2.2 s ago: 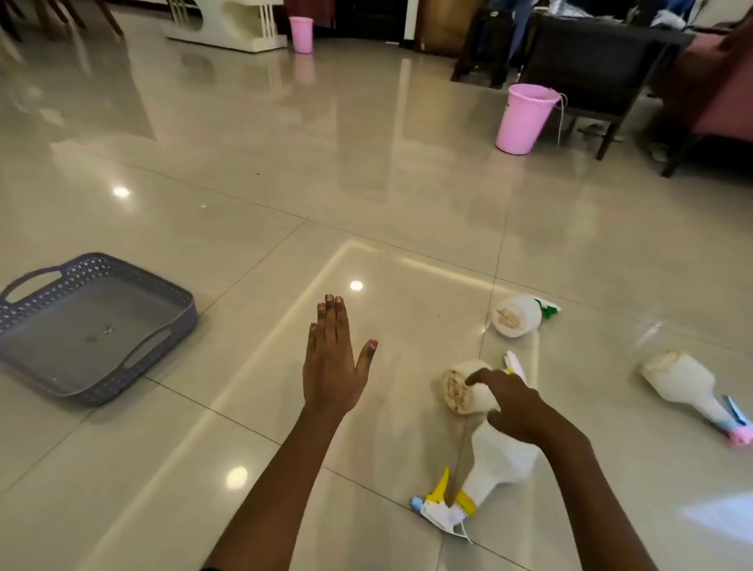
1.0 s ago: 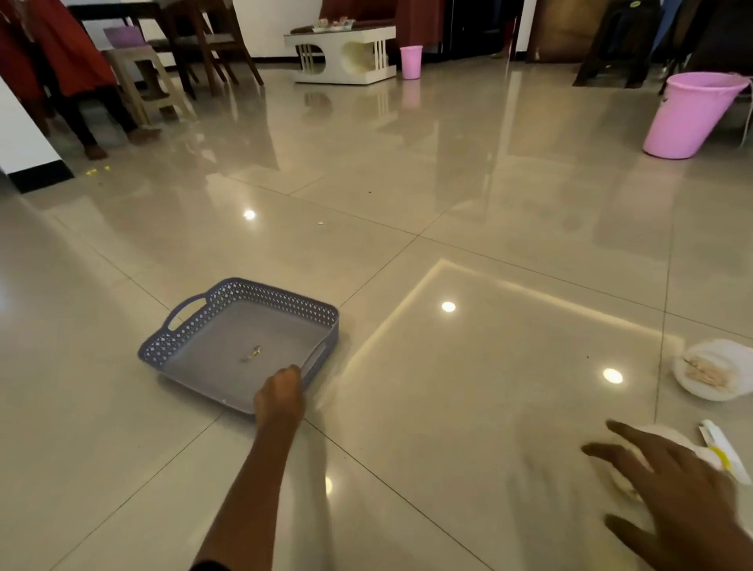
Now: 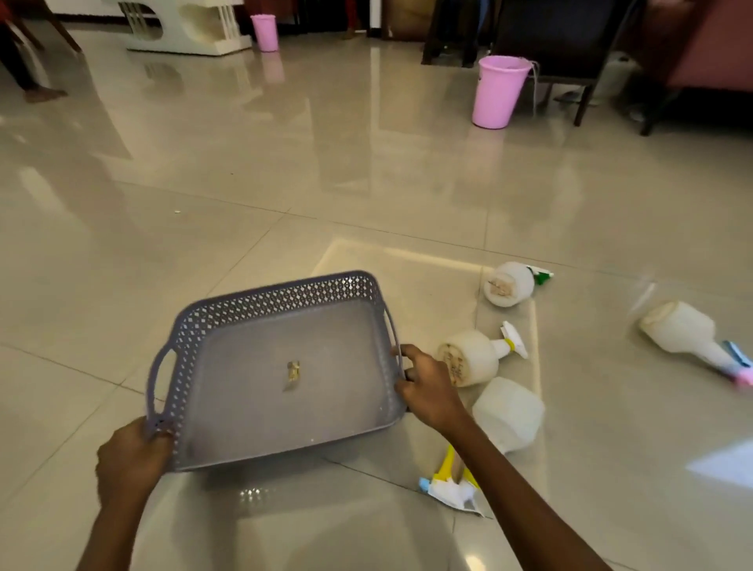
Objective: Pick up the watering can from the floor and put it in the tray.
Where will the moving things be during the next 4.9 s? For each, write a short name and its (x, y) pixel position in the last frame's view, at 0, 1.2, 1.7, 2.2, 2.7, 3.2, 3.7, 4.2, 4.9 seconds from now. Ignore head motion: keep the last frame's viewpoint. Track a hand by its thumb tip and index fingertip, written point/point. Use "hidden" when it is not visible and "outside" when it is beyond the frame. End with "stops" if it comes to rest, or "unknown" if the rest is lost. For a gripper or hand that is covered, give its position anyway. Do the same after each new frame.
gray perforated plastic tray: (282, 371) (735, 495) (738, 496) (741, 497) (723, 497) (720, 497) (715, 493) (711, 493) (709, 495)
spray bottle with yellow trigger and blue nozzle: (500, 426) (500, 426) (533, 397) (570, 365) (633, 404) (623, 410) (629, 409) (614, 422) (619, 392)
left hand: (170, 433)/(158, 438) (584, 462)/(578, 461) unknown
right hand: (405, 384)/(389, 356) outside unknown

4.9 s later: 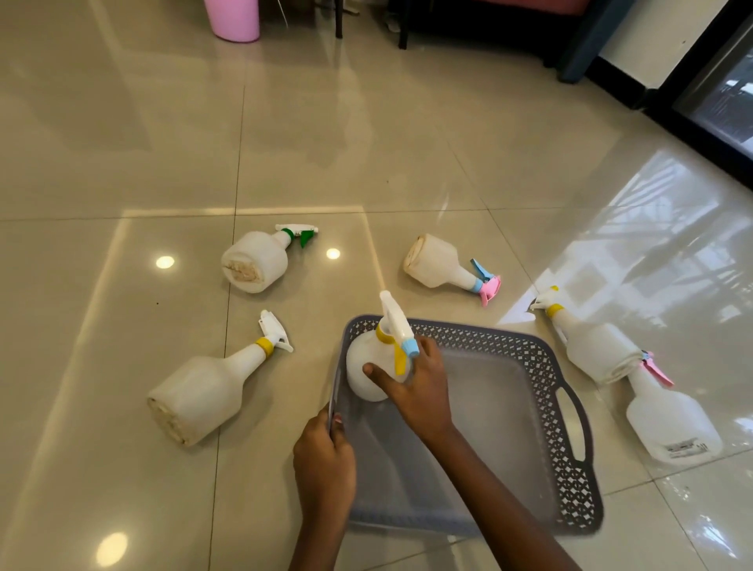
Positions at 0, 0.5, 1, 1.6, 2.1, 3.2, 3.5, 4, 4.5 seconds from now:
spray bottle with yellow trigger and blue nozzle: (378, 359) (379, 364) (381, 356) (389, 354) (390, 355) (394, 353) (397, 350) stops
spray bottle with pink head and blue collar: (440, 264) (441, 265) (449, 246) (451, 366) (458, 356) stops
spray bottle with yellow nozzle and collar: (597, 347) (597, 347) (597, 347) (597, 347) (597, 347) (597, 347) (588, 335) (555, 345) (513, 359)
left hand: (336, 416)/(334, 409) (352, 415)/(330, 378) (412, 383)/(370, 328) (397, 369)/(369, 329) stops
right hand: (360, 371)/(390, 338) (465, 286)/(474, 265) (480, 274)/(483, 245) (485, 375)/(483, 363) (497, 341)/(518, 283) (532, 315)/(538, 304) (562, 361)/(599, 325) (521, 361)/(574, 330) (475, 391)/(521, 346)

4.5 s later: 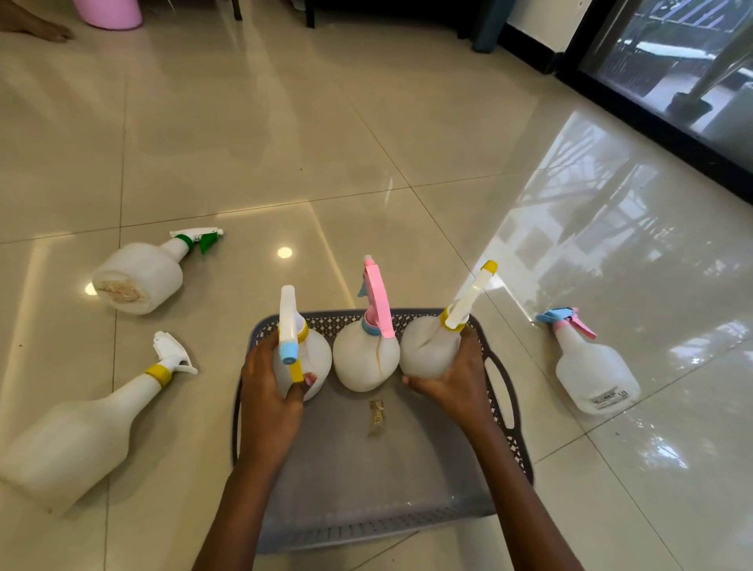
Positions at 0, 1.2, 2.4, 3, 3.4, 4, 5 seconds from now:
spray bottle with blue head and pink collar: (594, 373) (452, 414) (451, 409) (456, 415) stops
spray bottle with white head and yellow collar: (75, 447) (75, 447) (16, 501) (212, 427) (351, 447) (371, 422) (370, 421)
left hand: (312, 375)/(273, 332) (310, 374)/(274, 331) (125, 415)/(115, 419) (207, 432)/(181, 354) (367, 470)/(369, 388) (182, 293)/(147, 256) (186, 331)/(116, 301)
right hand: (399, 383)/(444, 326) (415, 441)/(472, 385) (418, 456)/(475, 390) (342, 542)/(355, 441) (316, 491)/(354, 387) (333, 454)/(396, 398) (363, 477)/(405, 411)

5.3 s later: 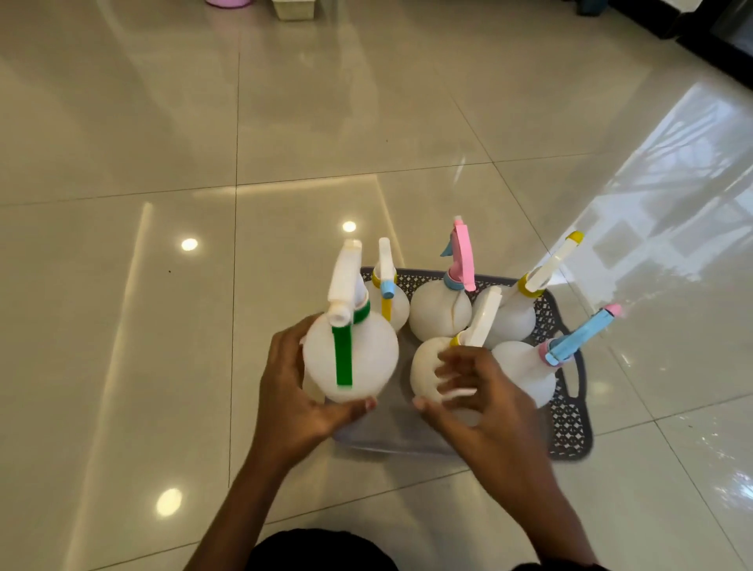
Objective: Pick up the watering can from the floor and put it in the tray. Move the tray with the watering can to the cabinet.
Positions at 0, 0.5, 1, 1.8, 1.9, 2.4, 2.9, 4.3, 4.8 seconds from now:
gray perforated plastic tray: (459, 367) (459, 367) (459, 367) (454, 367) (469, 363) (675, 294) outside hidden hidden
spray bottle with yellow trigger and blue nozzle: (386, 301) (386, 301) (386, 301) (385, 296) (397, 286) (558, 142) outside hidden hidden
spray bottle with pink head and blue collar: (442, 305) (442, 305) (442, 305) (446, 303) (464, 295) (692, 168) outside hidden hidden
spray bottle with yellow nozzle and collar: (511, 311) (511, 311) (511, 311) (517, 315) (542, 309) outside hidden hidden hidden
spray bottle with blue head and pink collar: (525, 371) (525, 371) (525, 371) (533, 377) (556, 377) outside hidden hidden hidden
spray bottle with white head and yellow collar: (445, 365) (445, 365) (445, 365) (452, 369) (468, 366) (678, 285) outside hidden hidden
spray bottle with green trigger: (351, 347) (388, 367) (374, 362) (380, 365) (390, 359) (534, 256) outside hidden hidden
left hand: (383, 412)/(334, 324) (395, 402)/(362, 340) (339, 379)/(327, 342) (342, 331)/(335, 351) (346, 324)/(340, 345) (494, 172)/(474, 213) outside unknown
right hand: (406, 409)/(433, 360) (380, 378)/(409, 340) (373, 374)/(385, 333) (584, 356)/(583, 379) (608, 358)/(605, 380) outside unknown

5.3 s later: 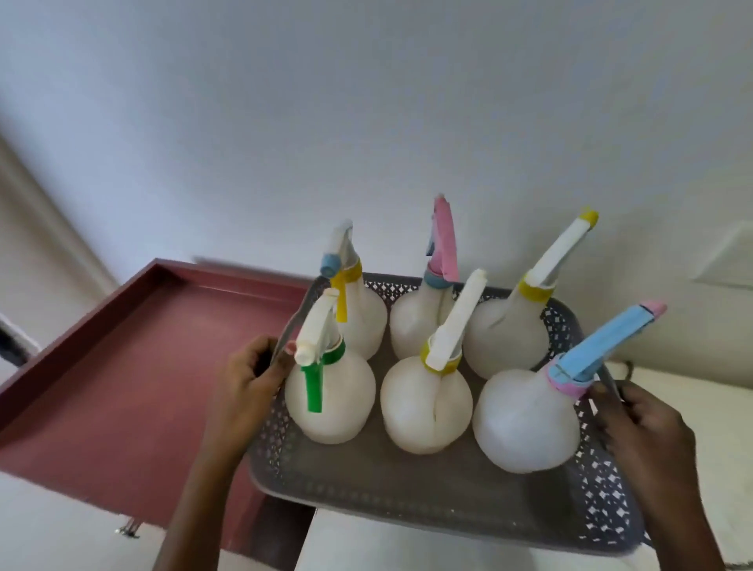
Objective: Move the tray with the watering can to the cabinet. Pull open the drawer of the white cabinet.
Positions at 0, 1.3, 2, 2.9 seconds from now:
gray perforated plastic tray: (441, 418) (172, 361) (186, 372) (149, 420)
spray bottle with yellow trigger and blue nozzle: (355, 312) (95, 282) (132, 301) (112, 357)
spray bottle with pink head and blue collar: (424, 314) (180, 284) (194, 311) (167, 366)
spray bottle with yellow nozzle and collar: (511, 330) (263, 291) (262, 328) (234, 384)
spray bottle with blue head and pink collar: (531, 414) (245, 348) (238, 378) (206, 411)
spray bottle with white head and yellow collar: (427, 398) (159, 342) (170, 361) (145, 399)
spray bottle with green trigger: (329, 390) (63, 339) (98, 348) (90, 384)
left hand: (288, 355)/(295, 359) (55, 309)/(55, 320) (90, 332)/(83, 342) outside
right hand: (599, 377)/(585, 392) (286, 332)/(290, 354) (265, 372)/(268, 375) (386, 565)/(377, 547)

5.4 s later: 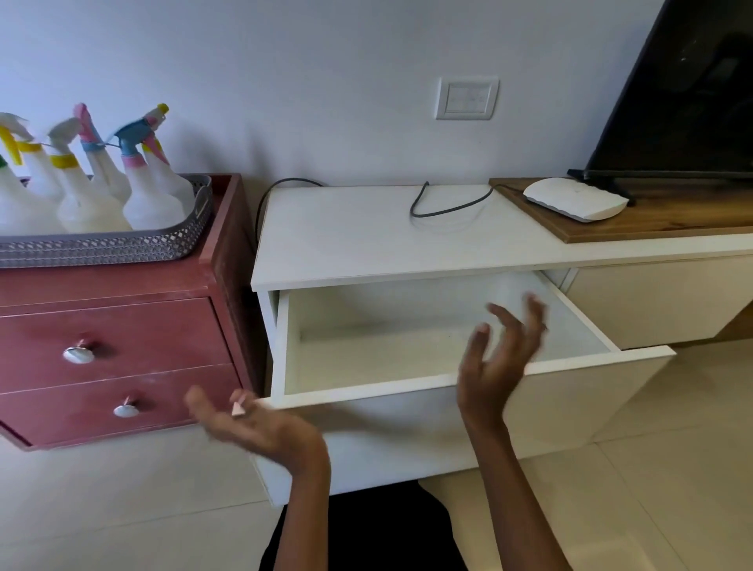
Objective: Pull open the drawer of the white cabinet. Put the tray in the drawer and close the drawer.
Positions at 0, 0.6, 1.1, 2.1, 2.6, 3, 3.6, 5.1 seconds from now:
gray perforated plastic tray: (88, 230) (88, 230) (88, 230) (97, 219) (108, 169) (216, 185) (367, 240) (458, 360)
spray bottle with yellow trigger and blue nozzle: (41, 174) (41, 174) (41, 174) (38, 163) (41, 88) (146, 124) (302, 178) (349, 284)
spray bottle with pink head and blue collar: (104, 173) (104, 173) (104, 173) (99, 161) (119, 102) (216, 126) (373, 179) (423, 280)
spray bottle with yellow nozzle and collar: (171, 185) (171, 185) (171, 185) (165, 174) (197, 122) (290, 133) (406, 179) (495, 277)
spray bottle with blue head and pink collar: (151, 200) (151, 200) (151, 200) (145, 195) (175, 150) (272, 160) (431, 210) (527, 326)
spray bottle with white head and yellow collar: (87, 202) (87, 202) (87, 202) (80, 192) (97, 136) (198, 159) (357, 213) (448, 330)
spray bottle with green trigger: (19, 210) (19, 210) (19, 210) (11, 194) (12, 126) (124, 160) (282, 212) (370, 331)
white cabinet drawer: (459, 394) (471, 409) (436, 405) stops
left hand: (206, 395)/(170, 380) (388, 367)/(376, 389) (331, 318)/(342, 324) (67, 211)/(27, 232) (26, 147)/outside (54, 137)/(34, 171) (256, 196)/(224, 223) (333, 323)/(323, 343)
right hand: (496, 325)/(496, 305) (384, 382)/(396, 391) (243, 229)/(244, 236) (191, 193)/(196, 193) (232, 158)/(232, 160) (328, 157)/(328, 161) (487, 216)/(482, 217) (575, 321)/(559, 303)

